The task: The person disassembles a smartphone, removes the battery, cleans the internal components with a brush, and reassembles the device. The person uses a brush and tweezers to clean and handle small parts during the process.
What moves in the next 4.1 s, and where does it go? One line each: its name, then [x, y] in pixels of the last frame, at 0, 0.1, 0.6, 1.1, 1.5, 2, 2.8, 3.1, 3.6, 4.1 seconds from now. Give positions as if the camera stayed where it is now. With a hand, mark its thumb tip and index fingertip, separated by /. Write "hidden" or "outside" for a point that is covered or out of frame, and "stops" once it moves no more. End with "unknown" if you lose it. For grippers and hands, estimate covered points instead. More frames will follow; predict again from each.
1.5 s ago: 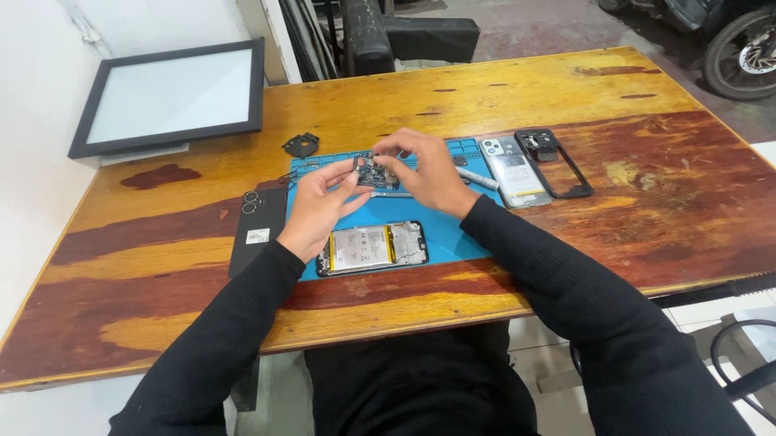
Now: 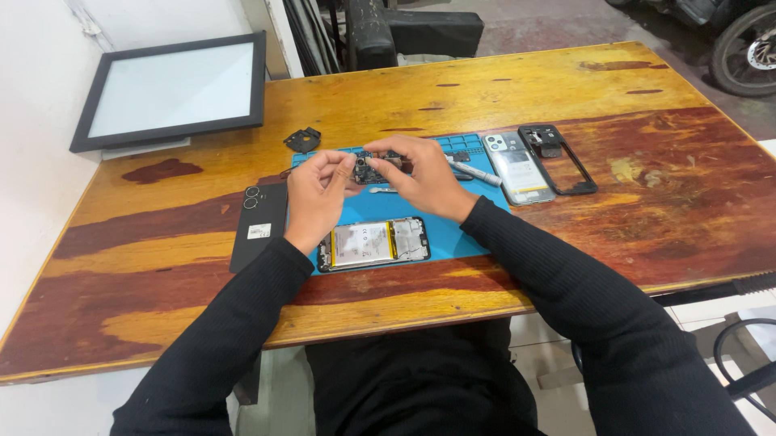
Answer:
small phone circuit board: [376, 166] [376, 167] [373, 165] [370, 169] [375, 167] [388, 152] [379, 154] stops
right hand: [372, 163]/[366, 150] [370, 165]/[365, 152] [371, 161]/[367, 148] [369, 165]/[364, 152] [370, 160]/[363, 151] [380, 147]/[373, 137] [380, 148]/[370, 140] [376, 155]/[369, 136] [376, 157]/[379, 136] [379, 153]/[380, 144]

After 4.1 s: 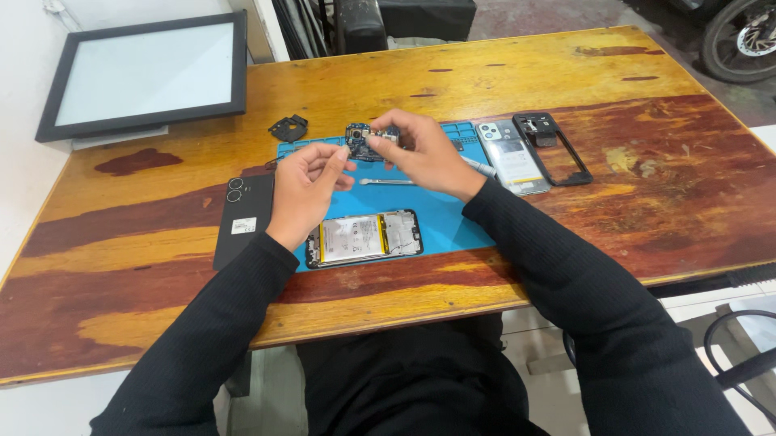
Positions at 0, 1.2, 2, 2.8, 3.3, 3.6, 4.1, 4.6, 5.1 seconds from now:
small phone circuit board: [371, 142] [422, 169] [384, 162] [390, 170] stops
open phone chassis with battery: [364, 237] [372, 235] [375, 236] [370, 235] [336, 199] [340, 201] [342, 205] [345, 213] [340, 216]
black cleaning brush: hidden [385, 158] hidden [431, 164] [413, 147] [408, 109] [399, 157] [407, 174] [385, 176]
left hand: [343, 155]/[350, 157] [384, 262]/[375, 196] [384, 272]/[366, 212] [389, 265]/[368, 221] [362, 189]/[361, 180] [357, 187]/[358, 160] [364, 191]/[370, 169] [367, 210]/[377, 177] [362, 211]/[374, 170]
right hand: [372, 146]/[373, 136] [424, 165]/[425, 157] [388, 159]/[382, 148] [424, 159]/[426, 151] [434, 150]/[434, 144] [429, 122]/[429, 114] [418, 154]/[430, 158] [423, 167]/[437, 166] [403, 172]/[416, 174]

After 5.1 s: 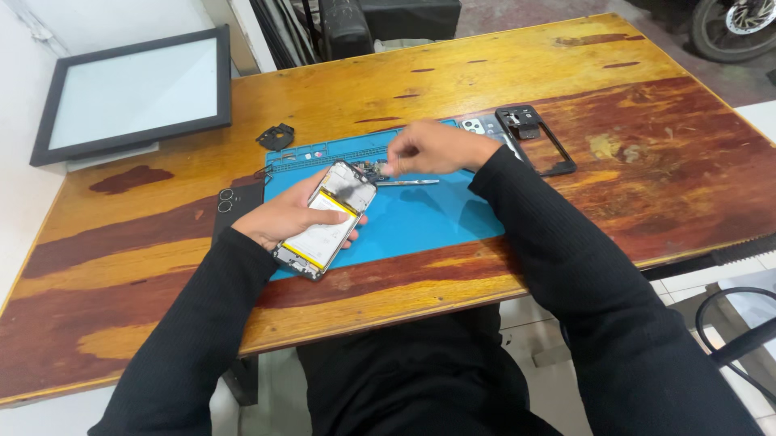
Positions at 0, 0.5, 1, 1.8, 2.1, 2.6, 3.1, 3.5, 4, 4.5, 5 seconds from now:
small phone circuit board: [371, 171] [371, 171] [371, 171] [371, 171] [371, 171] [371, 171] [371, 171] [371, 171] [371, 171] [369, 176] [363, 128]
open phone chassis with battery: [325, 220] [322, 225] [322, 225] [321, 243] [321, 243] [323, 214] [309, 215] [319, 247] [335, 234] [338, 232] [323, 206]
black cleaning brush: [369, 179] [383, 196] [378, 190] [363, 187] [355, 186] [393, 165] [398, 173] [380, 169] [394, 146] hidden hidden
left hand: [346, 215]/[357, 173] [343, 221]/[354, 174] [342, 221]/[351, 172] [338, 251]/[368, 222] [340, 250]/[365, 226] [343, 205]/[354, 171] [336, 203]/[328, 178] [342, 273]/[346, 218] [344, 260]/[350, 202] [346, 259]/[350, 198] [352, 210]/[340, 188]
right hand: [386, 174]/[399, 175] [398, 187]/[410, 184] [392, 177]/[400, 174] [377, 172]/[377, 166] [367, 176]/[371, 167] [400, 164]/[411, 157] [411, 166]/[410, 160] [381, 182]/[387, 165] [404, 156]/[405, 152] [376, 179]/[380, 162] [376, 135]/[388, 119]

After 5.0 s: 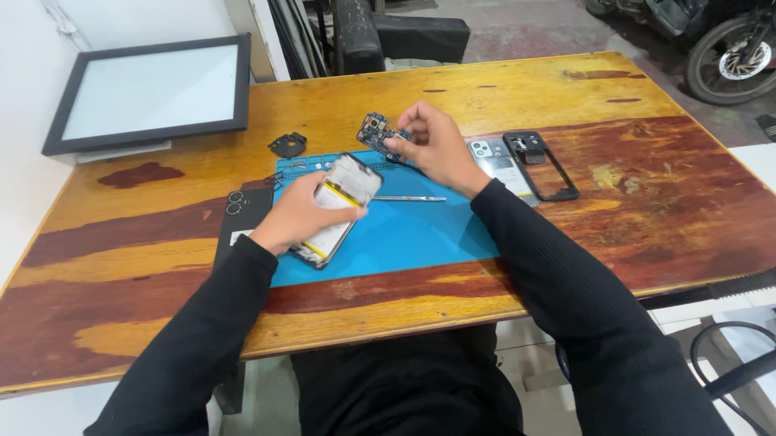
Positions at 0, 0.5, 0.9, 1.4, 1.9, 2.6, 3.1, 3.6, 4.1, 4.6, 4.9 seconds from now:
small phone circuit board: [383, 136] [366, 136] [362, 146] [362, 156] [360, 149] [360, 150] [361, 155] [375, 115] [355, 151] [354, 152] [360, 154]
open phone chassis with battery: [333, 210] [347, 195] stops
left hand: [362, 215]/[351, 193] [359, 189]/[350, 165] [366, 190]/[355, 164] [364, 188]/[351, 166] [360, 184]/[338, 128] [355, 180]/[334, 126] [351, 179]/[331, 130] [352, 178]/[335, 131] [347, 173]/[330, 127] [359, 179]/[330, 132] [347, 183]/[329, 133]
right hand: [389, 144]/[402, 129] [377, 146]/[374, 130] [374, 152]/[373, 138] [373, 154]/[369, 141] [376, 147]/[373, 138] [373, 146]/[369, 138] [364, 180]/[362, 143] [384, 142]/[379, 115] [366, 172]/[356, 147] [365, 173]/[354, 151] [366, 182]/[363, 150]

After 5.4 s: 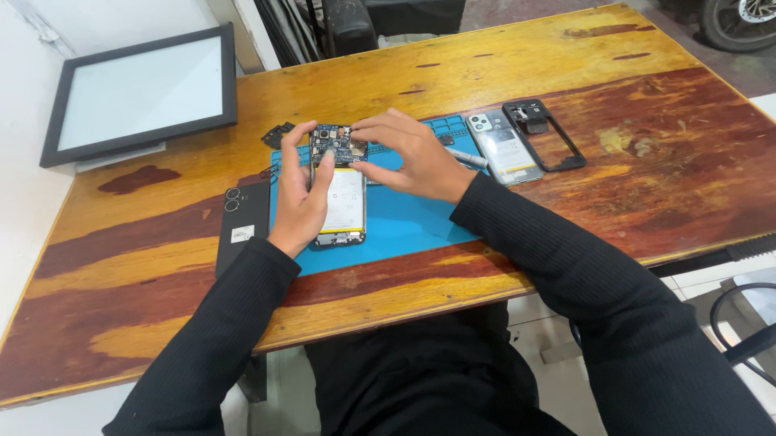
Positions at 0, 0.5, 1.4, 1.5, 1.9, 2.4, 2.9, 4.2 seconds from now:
left hand: [333, 158]/[316, 124] [335, 163]/[315, 132] [328, 160]/[305, 130] [328, 161]/[305, 132] [325, 161]/[302, 133] [325, 161]/[300, 132] [328, 164]/[307, 134] [322, 154]/[325, 150]
right hand: [359, 170]/[355, 138] [364, 175]/[351, 128] [364, 147]/[370, 142] [364, 146]/[368, 142] [363, 157]/[361, 138] [365, 161]/[372, 161] [370, 168]/[376, 166] [396, 187]/[389, 174]

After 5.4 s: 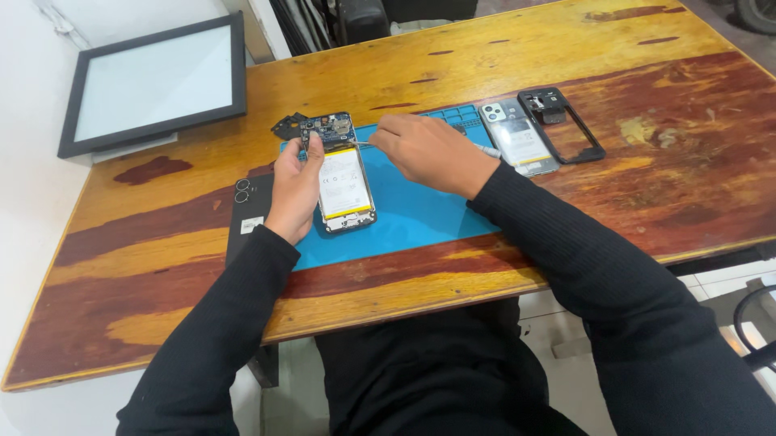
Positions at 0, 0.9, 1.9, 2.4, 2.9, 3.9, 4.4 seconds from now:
small phone circuit board: [327, 131] [337, 135] [338, 137] [341, 134] [332, 134] [338, 157] [347, 187]
open phone chassis with battery: [338, 174] [347, 177] [351, 178] [358, 187] [351, 184] [371, 180] [380, 191]
thin metal pry tool: [363, 143] [358, 178] [352, 169] [342, 168] [341, 198] [369, 204] [380, 201]
left hand: [316, 136]/[329, 142] [322, 136]/[338, 143] [333, 146]/[338, 150] [331, 146]/[343, 149] [325, 144]/[334, 142] [322, 139]/[351, 146] [347, 219]/[337, 166]
right hand: [387, 150]/[378, 141] [376, 181]/[344, 144] [374, 177]/[364, 160] [373, 170]/[360, 145] [376, 183]/[349, 152] [381, 220]/[361, 155] [400, 224]/[375, 168]

